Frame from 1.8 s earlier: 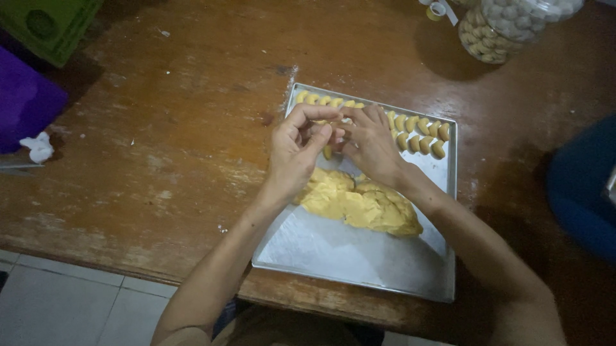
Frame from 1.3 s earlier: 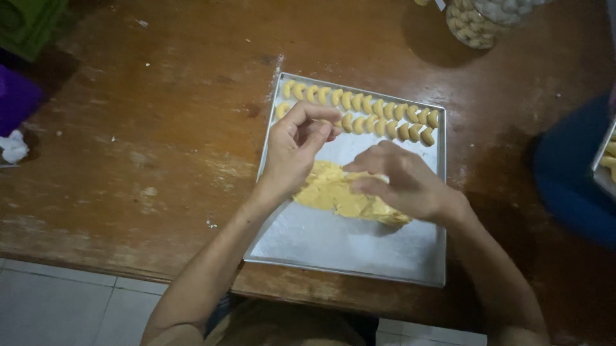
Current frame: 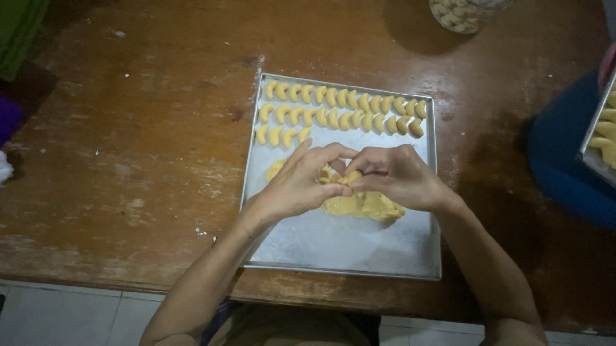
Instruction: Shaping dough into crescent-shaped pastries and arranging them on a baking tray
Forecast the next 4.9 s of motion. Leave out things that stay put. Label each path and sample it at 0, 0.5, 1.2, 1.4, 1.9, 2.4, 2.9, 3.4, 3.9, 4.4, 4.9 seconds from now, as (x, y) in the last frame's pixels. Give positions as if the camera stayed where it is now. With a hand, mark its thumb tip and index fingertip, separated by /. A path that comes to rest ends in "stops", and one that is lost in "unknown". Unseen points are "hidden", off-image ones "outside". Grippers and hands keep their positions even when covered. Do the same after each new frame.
small yellow dough piece: (351, 178) (353, 180) (360, 178) (356, 173) (353, 169) (356, 160) (341, 169) (317, 176) (294, 182) (297, 173) (295, 175)
left hand: (355, 198)/(364, 161) (342, 191)/(348, 167) (333, 186)/(337, 181) (336, 183)/(341, 181) (346, 184)/(349, 171) (350, 164)/(356, 170) (326, 141)/(359, 115) (290, 122)/(355, 119) (272, 116)/(340, 106) (278, 122)/(339, 111) (279, 122)/(339, 111)
right hand: (351, 187)/(342, 175) (357, 194)/(348, 173) (358, 187)/(357, 174) (359, 179)/(352, 167) (360, 175)/(358, 157) (362, 166)/(358, 145) (345, 175)/(345, 163) (314, 222)/(304, 158) (308, 256)/(292, 183) (306, 235)/(295, 162) (301, 244)/(295, 166)

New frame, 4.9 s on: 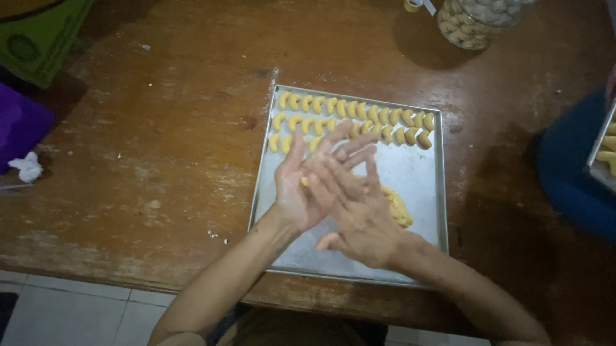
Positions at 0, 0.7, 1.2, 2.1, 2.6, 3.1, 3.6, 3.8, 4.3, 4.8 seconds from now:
small yellow dough piece: (306, 181) (325, 183) (357, 161) (329, 148) hidden hidden hidden hidden (332, 141) (332, 141)
left hand: (292, 131)/(349, 121) (311, 136)/(363, 130) (346, 150)/(353, 161) (268, 114)/(297, 112) (311, 131)/(325, 128) (341, 152)/(340, 146) (346, 165)/(356, 161) (348, 168)/(357, 164) (358, 195)/(363, 167) (352, 191)/(364, 158)
right hand: (310, 248)/(306, 172) (328, 191)/(333, 176) (359, 166)/(363, 155) (336, 148)/(337, 139) (344, 149)/(336, 135) (350, 158)/(346, 149) (341, 204)/(335, 196) (351, 211)/(345, 199) (364, 209)/(355, 201) (360, 192)/(360, 194)

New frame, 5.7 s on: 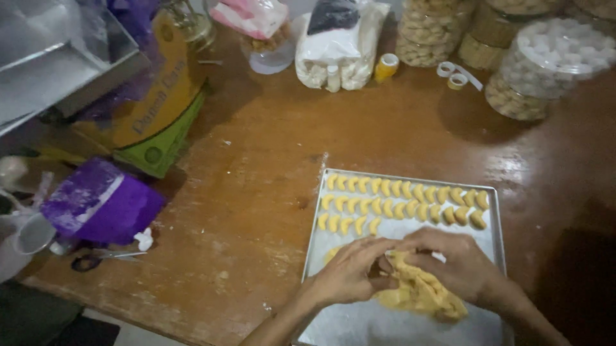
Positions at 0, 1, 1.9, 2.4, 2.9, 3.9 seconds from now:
small yellow dough piece: (397, 258) (389, 261) (395, 261) (401, 269) (385, 254) (355, 265)
left hand: (397, 286)/(405, 246) (387, 257)/(395, 254) (387, 255)/(403, 244) (397, 267)/(400, 271) (381, 248)/(393, 241) (335, 206)/(390, 201)
right hand: (409, 258)/(400, 250) (395, 272)/(391, 265) (391, 268)/(395, 250) (394, 270)/(398, 263) (399, 272)/(395, 273) (360, 300)/(356, 264)

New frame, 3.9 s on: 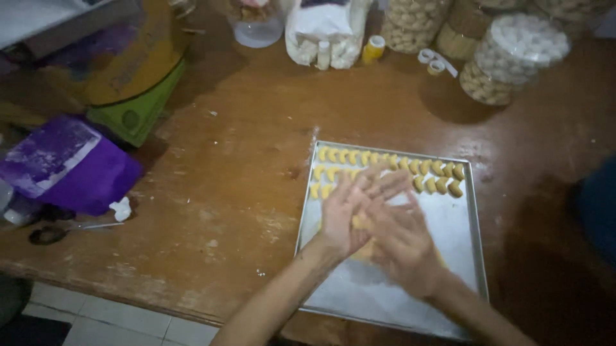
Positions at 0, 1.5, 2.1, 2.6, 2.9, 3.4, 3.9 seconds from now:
small yellow dough piece: (360, 222) (355, 233) (353, 231) (351, 230) (350, 229) (360, 229) (391, 227)
left hand: (341, 167)/(392, 164) (322, 171)/(372, 160) (339, 178)/(390, 171) (332, 173)/(379, 164) (328, 172)/(378, 162) (341, 181)/(391, 177) (377, 196)/(405, 193)
right hand: (367, 253)/(362, 220) (369, 295)/(355, 238) (364, 284)/(351, 223) (355, 283)/(346, 228) (360, 300)/(349, 235) (362, 287)/(361, 215) (388, 237)/(396, 221)

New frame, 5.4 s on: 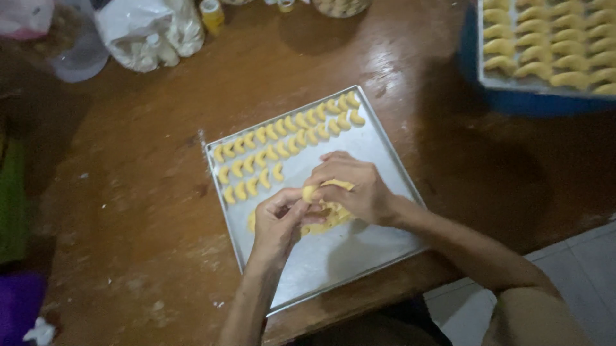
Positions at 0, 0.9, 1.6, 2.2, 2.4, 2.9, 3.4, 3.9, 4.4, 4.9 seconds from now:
small yellow dough piece: (310, 193) (289, 166) (284, 173) (288, 168) (289, 170) (283, 168) stops
left hand: (309, 198)/(313, 192) (244, 187)/(242, 174) (242, 187)/(241, 175) (243, 187)/(241, 174) (243, 186)/(242, 175) (250, 185)/(249, 175) (300, 187)/(306, 180) (295, 186)/(301, 180) stops
right hand: (312, 194)/(311, 186) (290, 169)/(284, 157) (280, 173)/(280, 165) (291, 166)/(284, 161) (288, 165)/(283, 160) (294, 170)/(288, 166) (315, 207)/(321, 201) (318, 207)/(320, 205) (316, 186)/(315, 186) (316, 191)/(315, 192)

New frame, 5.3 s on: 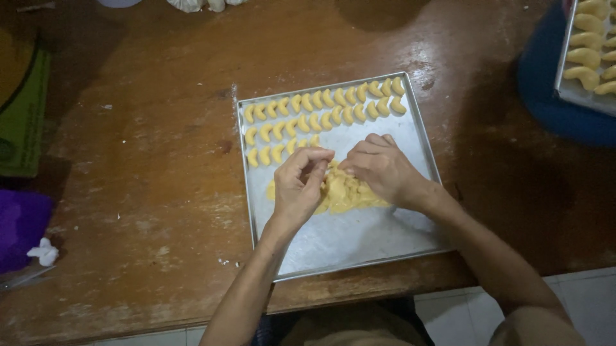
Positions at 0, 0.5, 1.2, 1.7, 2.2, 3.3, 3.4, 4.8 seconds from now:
small yellow dough piece: hidden hidden (339, 166) (337, 167) (341, 166) (321, 158) (326, 160) hidden
left hand: (324, 160)/(333, 153) (323, 162)/(332, 154) (324, 162)/(331, 148) (322, 153)/(330, 139) (351, 170)/(349, 150) (322, 157)/(326, 140) (326, 162)/(326, 140) (286, 157)/(340, 138)
right hand: (344, 171)/(344, 172) (345, 169)/(342, 166) (348, 164)/(343, 160) (343, 170)/(340, 163) (349, 166)/(349, 157) (348, 179)/(345, 176) (350, 186)/(347, 176) (317, 244)/(296, 180)

